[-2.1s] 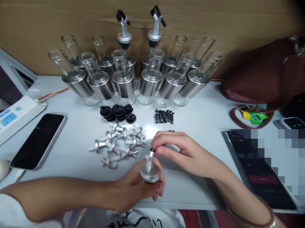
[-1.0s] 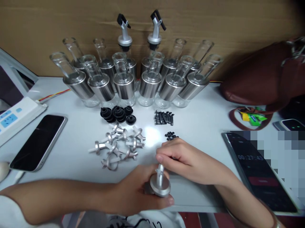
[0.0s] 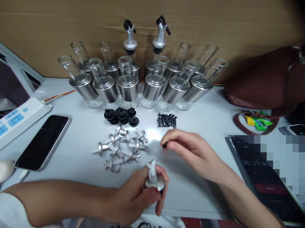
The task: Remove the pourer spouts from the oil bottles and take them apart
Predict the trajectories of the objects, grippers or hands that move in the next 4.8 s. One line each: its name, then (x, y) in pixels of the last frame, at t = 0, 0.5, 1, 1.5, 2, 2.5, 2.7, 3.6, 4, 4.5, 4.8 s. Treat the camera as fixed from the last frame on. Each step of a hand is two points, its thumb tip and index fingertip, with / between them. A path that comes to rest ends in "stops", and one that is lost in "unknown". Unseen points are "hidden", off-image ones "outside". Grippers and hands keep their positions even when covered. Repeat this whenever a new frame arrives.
silver pourer spout body: (154, 178) (155, 171) (156, 170) (157, 170) (158, 172) (158, 172) (158, 172) (159, 173) (158, 173) (159, 175) (161, 185)
small black spout cap: (165, 145) (174, 139) (180, 135) hidden hidden hidden hidden hidden hidden hidden hidden
left hand: (160, 184)/(166, 187) (159, 175)/(166, 179) (164, 175)/(167, 179) (164, 175)/(166, 178) (166, 178)/(167, 179) (166, 178)/(167, 179) (167, 179)/(168, 179) (168, 179)/(168, 181) (167, 179)/(168, 180) (171, 185)/(167, 183) (170, 203)/(151, 194)
right hand: (162, 143)/(165, 151) (180, 128)/(182, 130) (181, 134)/(177, 137) (182, 142)/(172, 138) (176, 148)/(170, 136) (177, 142)/(169, 140) (177, 143)/(169, 140) (174, 147)/(168, 145) (187, 145)/(168, 143) (170, 151)/(170, 147) (148, 187)/(171, 180)

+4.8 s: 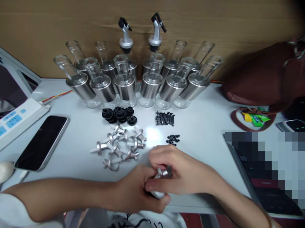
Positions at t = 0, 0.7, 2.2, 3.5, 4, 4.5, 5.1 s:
silver pourer spout body: (159, 182) (160, 160) (163, 150) (173, 141) (169, 142) (154, 139) (142, 160)
black ribbed rubber stopper: hidden (152, 165) (154, 149) (133, 112) (131, 112) hidden hidden
left hand: (168, 199)/(150, 191) (151, 157)/(157, 173) (155, 133)/(141, 160) (129, 114)/(132, 109) (128, 115)/(132, 114) (131, 118)/(133, 114) (125, 149)/(138, 115)
right hand: (146, 184)/(168, 177) (150, 155)/(167, 167) (171, 148)/(163, 149) (184, 148)/(169, 147) (174, 147)/(165, 148) (160, 143)/(155, 141) (150, 157)/(143, 151)

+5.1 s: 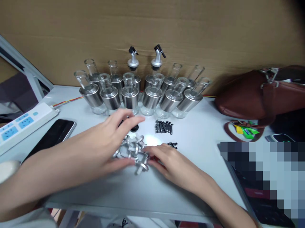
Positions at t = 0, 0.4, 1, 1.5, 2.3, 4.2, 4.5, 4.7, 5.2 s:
silver pourer spout body: (142, 165) (140, 167) (136, 170) (140, 174) (133, 171) stops
glass oil bottle with steel sleeve: (152, 81) (152, 81) (152, 81) (152, 81) (152, 81) hidden (204, 206) (167, 194) (159, 196)
silver pourer spout with rubber stopper: (157, 61) (157, 61) (157, 61) (157, 61) (157, 61) hidden hidden (192, 170) (168, 163)
black spout lever: (161, 51) (161, 51) (161, 51) (161, 51) (161, 51) hidden hidden (198, 148) (171, 146)
pile of silver spout bodies: (129, 149) (132, 153) (130, 152) (132, 154) (124, 159) (119, 156) stops
left hand: (129, 152)/(142, 122) (113, 172)/(140, 138) (132, 175)/(142, 141) (127, 182)/(134, 134) (130, 156)/(130, 130) outside outside outside/(155, 223) outside/(164, 165)
right hand: (150, 162)/(143, 156) (146, 163)/(146, 145) (143, 165)/(143, 154) (143, 167)/(144, 156) (146, 191)/(134, 176) unknown

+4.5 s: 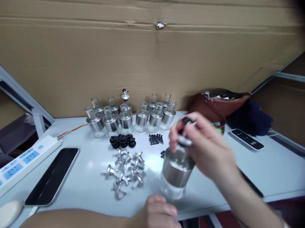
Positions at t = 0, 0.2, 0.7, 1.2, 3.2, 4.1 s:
glass oil bottle with steel sleeve: (178, 168) (168, 189) (162, 192) (162, 194) (175, 164) (139, 109)
silver pourer spout with rubber stopper: (185, 137) (170, 154) (159, 156) (160, 158) hidden hidden
black spout lever: (188, 121) (170, 141) (158, 145) (158, 147) hidden hidden
left hand: outside outside/(162, 210) (178, 225)/(161, 168) (180, 222)/(164, 166) outside/(174, 182) (181, 216)/(172, 190)
right hand: (184, 119)/(182, 127) (168, 142)/(167, 149) (165, 144)/(153, 139) (160, 162)/(151, 160) (185, 149)/(185, 150) (141, 113)/(142, 111)

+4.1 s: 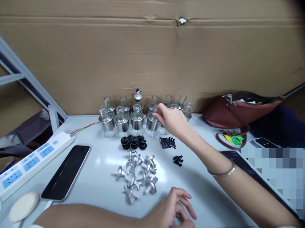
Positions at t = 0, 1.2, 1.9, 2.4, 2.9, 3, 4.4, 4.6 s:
silver pourer spout with rubber stopper: hidden (168, 178) (167, 180) (170, 185) (175, 193) (175, 195) (182, 216) (177, 197)
black spout lever: hidden (171, 166) (171, 169) (175, 175) (179, 179) (179, 180) (184, 177) (183, 144)
small black spout cap: hidden (164, 163) (164, 165) hidden hidden hidden (181, 197) (174, 180)
left hand: outside/(190, 201) (169, 178)/(180, 206) (184, 189)/(177, 199) (184, 198)/(175, 192) (186, 203)/(177, 204) (185, 204)/(177, 205) (190, 227)/(181, 215) (187, 208)/(182, 212)
right hand: (154, 114)/(156, 112) (165, 172)/(168, 168) (168, 187)/(161, 166) (170, 185)/(178, 180) (176, 183)/(178, 182) (174, 179)/(176, 183) (190, 168)/(188, 188) (185, 137)/(185, 153)

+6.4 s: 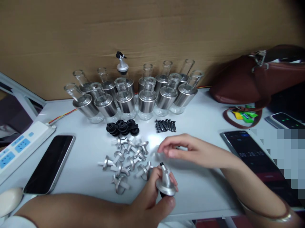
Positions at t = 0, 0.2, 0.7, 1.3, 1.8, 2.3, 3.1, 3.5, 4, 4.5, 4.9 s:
silver pourer spout with rubber stopper: (166, 184) (166, 184) (169, 190) stops
small black spout cap: (162, 164) (163, 165) hidden hidden (184, 142) hidden hidden hidden hidden hidden hidden
pile of small black caps: (176, 144) (176, 144) (176, 144) (176, 144) (176, 144) (176, 145) (176, 145) (176, 145) (177, 146) (180, 150) (181, 151)
left hand: (175, 195)/(174, 188) (175, 198)/(174, 188) (178, 200)/(176, 200) (185, 201)/(173, 196) (187, 202)/(173, 194) (180, 203)/(173, 191) (184, 205)/(174, 192) (183, 204)/(173, 192) (187, 203)/(174, 193) (187, 206)/(174, 193) (184, 206)/(172, 191)
right hand: (165, 151)/(162, 155) (162, 166)/(164, 173) (161, 167)/(181, 177) (178, 125)/(177, 128) (187, 144)/(184, 144) (181, 149)/(177, 140) (179, 151)/(173, 144) (177, 152)/(167, 146) (179, 152)/(169, 148) (180, 161)/(171, 150) (178, 164)/(172, 157)

